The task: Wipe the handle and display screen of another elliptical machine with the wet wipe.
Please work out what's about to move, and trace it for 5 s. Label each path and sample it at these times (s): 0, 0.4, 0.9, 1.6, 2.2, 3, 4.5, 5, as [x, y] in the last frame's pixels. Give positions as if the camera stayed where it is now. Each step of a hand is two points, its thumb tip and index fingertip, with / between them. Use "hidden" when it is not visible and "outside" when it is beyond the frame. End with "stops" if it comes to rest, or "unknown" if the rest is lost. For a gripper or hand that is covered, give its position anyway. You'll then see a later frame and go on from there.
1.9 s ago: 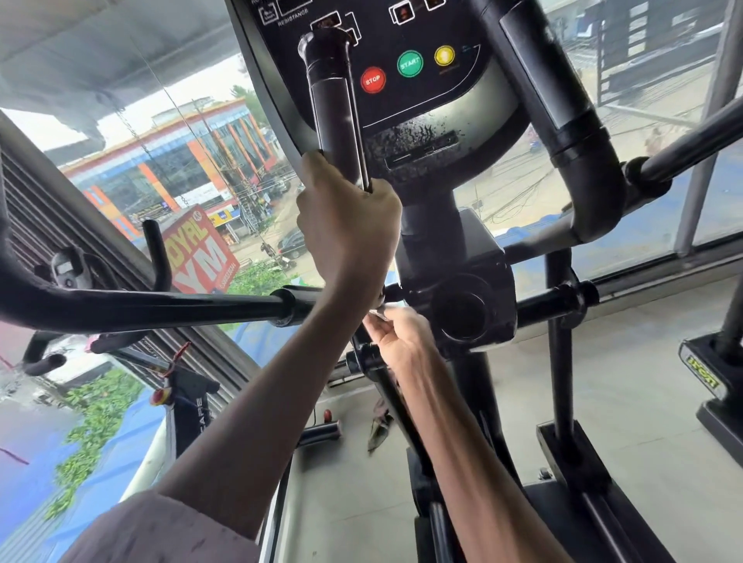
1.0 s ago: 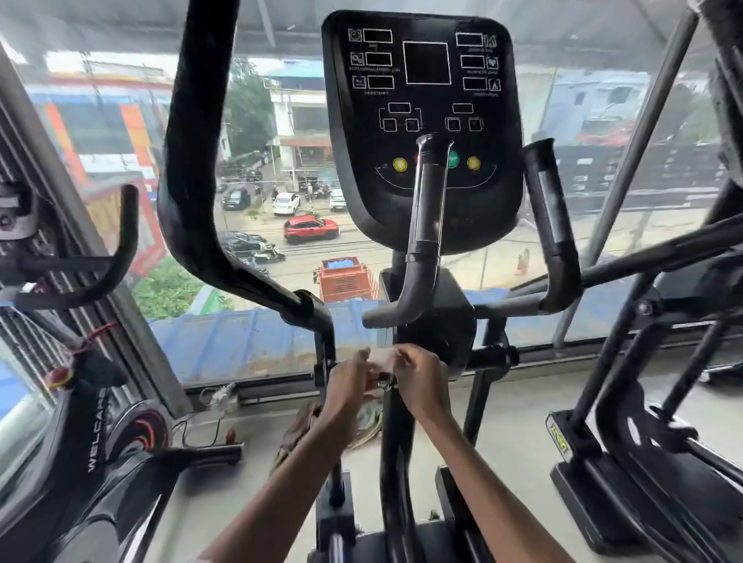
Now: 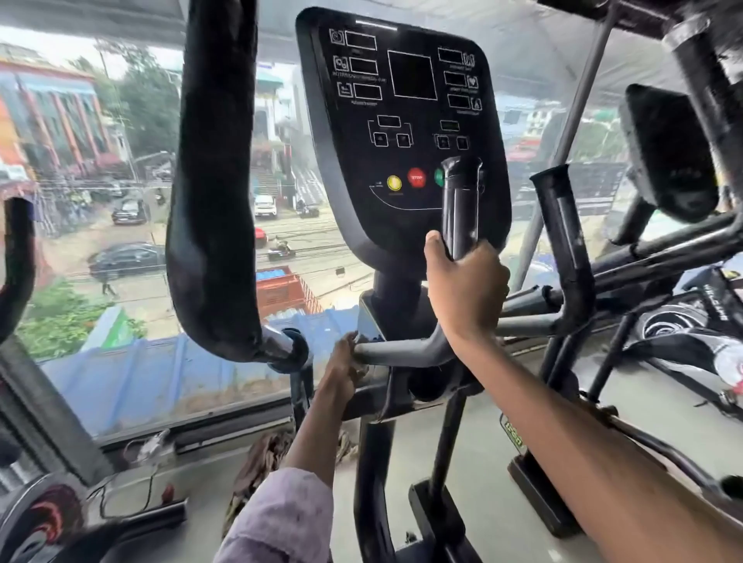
left hand: [356, 334]/[370, 341] [339, 334]/[369, 339] [351, 359]/[360, 342] [341, 362]/[369, 331] [343, 374]/[376, 330] [342, 400]/[355, 339] [354, 365]/[363, 360] [361, 358]/[374, 358]

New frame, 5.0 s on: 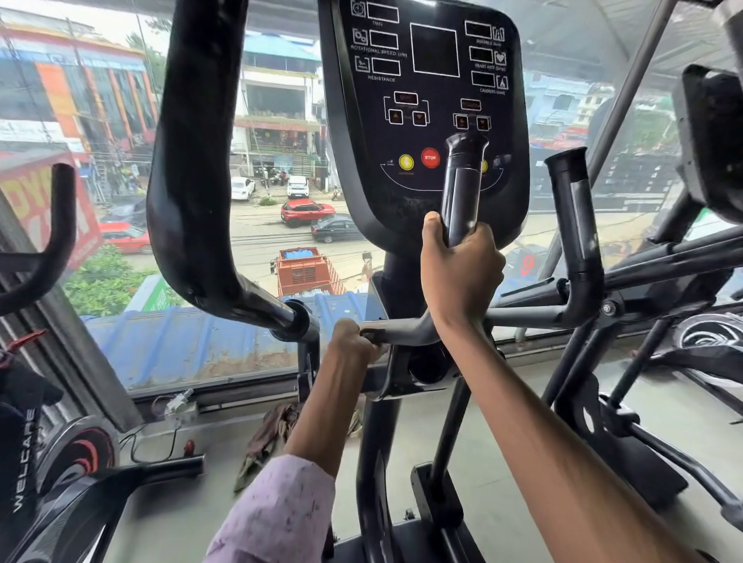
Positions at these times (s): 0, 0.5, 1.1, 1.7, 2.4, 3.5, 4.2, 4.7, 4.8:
white wet wipe: hidden hidden hidden [371, 329] [400, 329] [391, 332] [399, 381] [412, 367] [378, 340]
left hand: [360, 335]/[375, 337] [359, 320]/[376, 340] [362, 305]/[392, 335] [356, 313]/[387, 311] [389, 320]/[420, 312] [387, 357]/[374, 312] [387, 396]/[407, 376] [220, 332]/[195, 308] [140, 224]/[78, 200]
right hand: [438, 208]/[448, 237] [438, 211]/[449, 237] [440, 211]/[450, 239] [439, 211]/[449, 237] [440, 211]/[449, 237] [440, 212]/[450, 238] [423, 366]/[408, 374] [423, 370]/[424, 353] [409, 355]/[391, 332]

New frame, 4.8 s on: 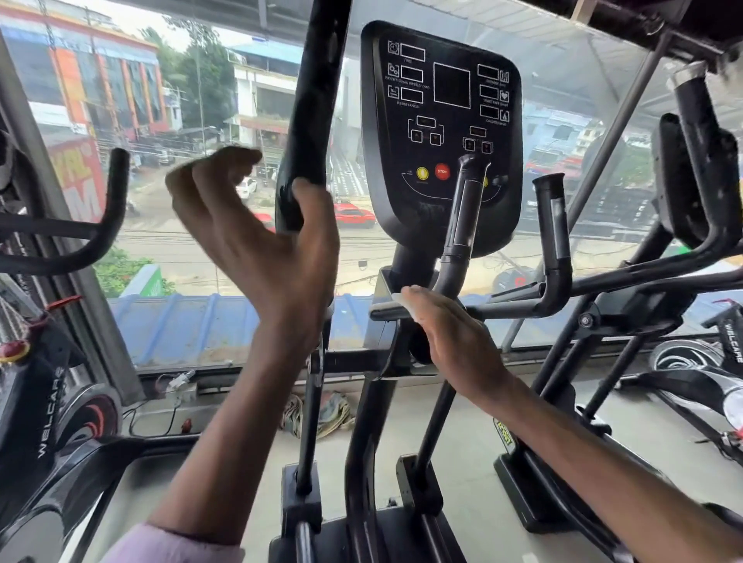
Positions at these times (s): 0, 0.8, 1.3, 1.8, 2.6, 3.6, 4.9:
white wet wipe: [401, 300] [404, 310] [410, 302] [432, 262] hidden [450, 268] [466, 289]
left hand: [294, 190]/[259, 174] [303, 171]/[289, 143] [304, 175]/[287, 152] [305, 178]/[289, 154] [308, 174]/[289, 152] [306, 175]/[286, 153] [308, 172]/[288, 157]
right hand: [423, 311]/[411, 294] [429, 317]/[411, 304] [434, 308]/[419, 294] [433, 291]/[429, 283] [442, 286]/[435, 297] [453, 311]/[444, 277] [474, 282]/[461, 279]

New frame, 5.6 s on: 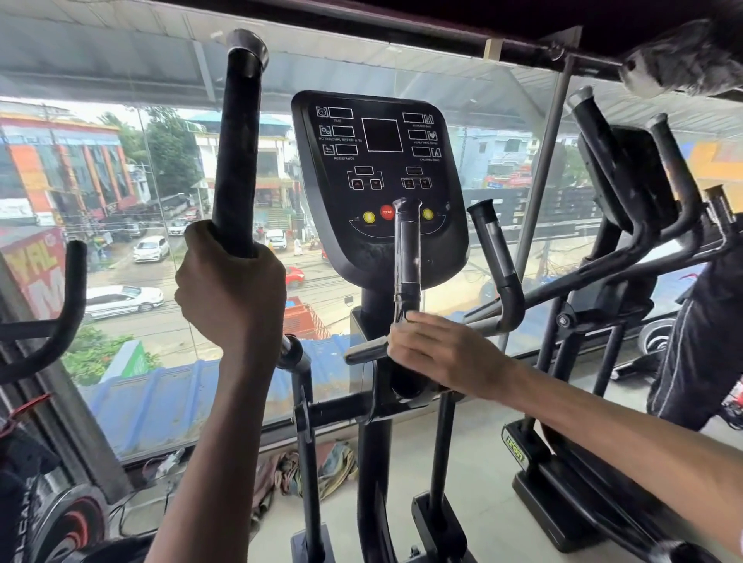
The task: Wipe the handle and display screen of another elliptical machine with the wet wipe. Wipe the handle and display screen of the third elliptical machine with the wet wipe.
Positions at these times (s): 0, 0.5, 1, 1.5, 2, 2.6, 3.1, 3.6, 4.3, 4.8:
white wet wipe: [436, 376] [447, 419] outside hidden hidden hidden hidden hidden hidden outside
left hand: [236, 249]/[216, 236] [411, 409]/[408, 398] outside unknown
right hand: [408, 340]/[395, 342] [465, 415]/[452, 401] outside unknown

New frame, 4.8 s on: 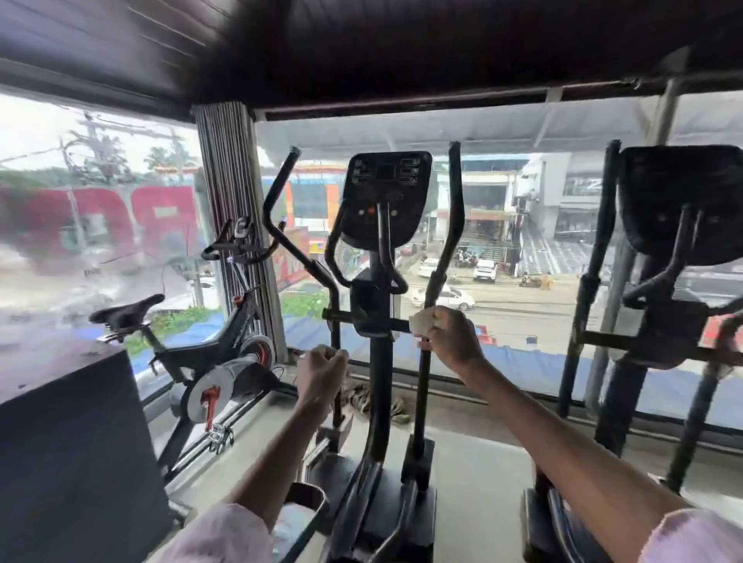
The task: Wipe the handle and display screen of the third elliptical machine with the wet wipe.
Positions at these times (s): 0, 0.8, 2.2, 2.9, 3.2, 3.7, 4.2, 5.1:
white wet wipe: [423, 323] [386, 199] [383, 204] [382, 208] [382, 210] [389, 218] [379, 213] [389, 219]
left hand: [343, 357]/[347, 370] [347, 218]/[340, 227] [344, 228]/[341, 226] stops
right hand: [436, 332]/[419, 321] [393, 196]/[387, 194] [393, 206]/[383, 204] [378, 213]/[384, 205] [370, 212]/[380, 213] [389, 200]/[379, 216] [394, 190]/[373, 213] [392, 190]/[374, 213]

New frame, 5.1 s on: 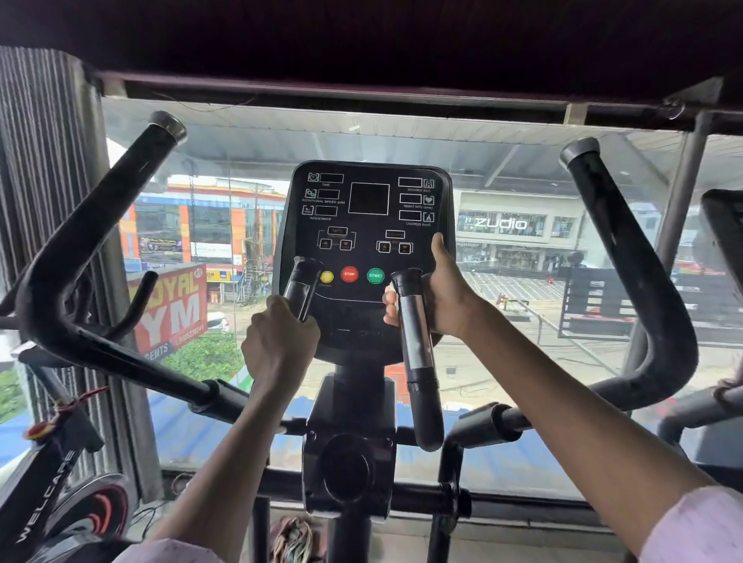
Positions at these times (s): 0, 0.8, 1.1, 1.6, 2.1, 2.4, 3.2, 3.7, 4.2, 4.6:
white wet wipe: [427, 304] [422, 289] [402, 280] [398, 288] [395, 308] hidden hidden hidden hidden hidden
right hand: [433, 233]/[384, 289] [371, 351]/[414, 291] [389, 369]/[402, 289] [405, 381]/[389, 310] [403, 387]/[389, 331] [407, 374]/[397, 323] [405, 422]/[414, 382] [400, 408]/[402, 340] [381, 342]/[417, 317] [436, 282]/[392, 331]

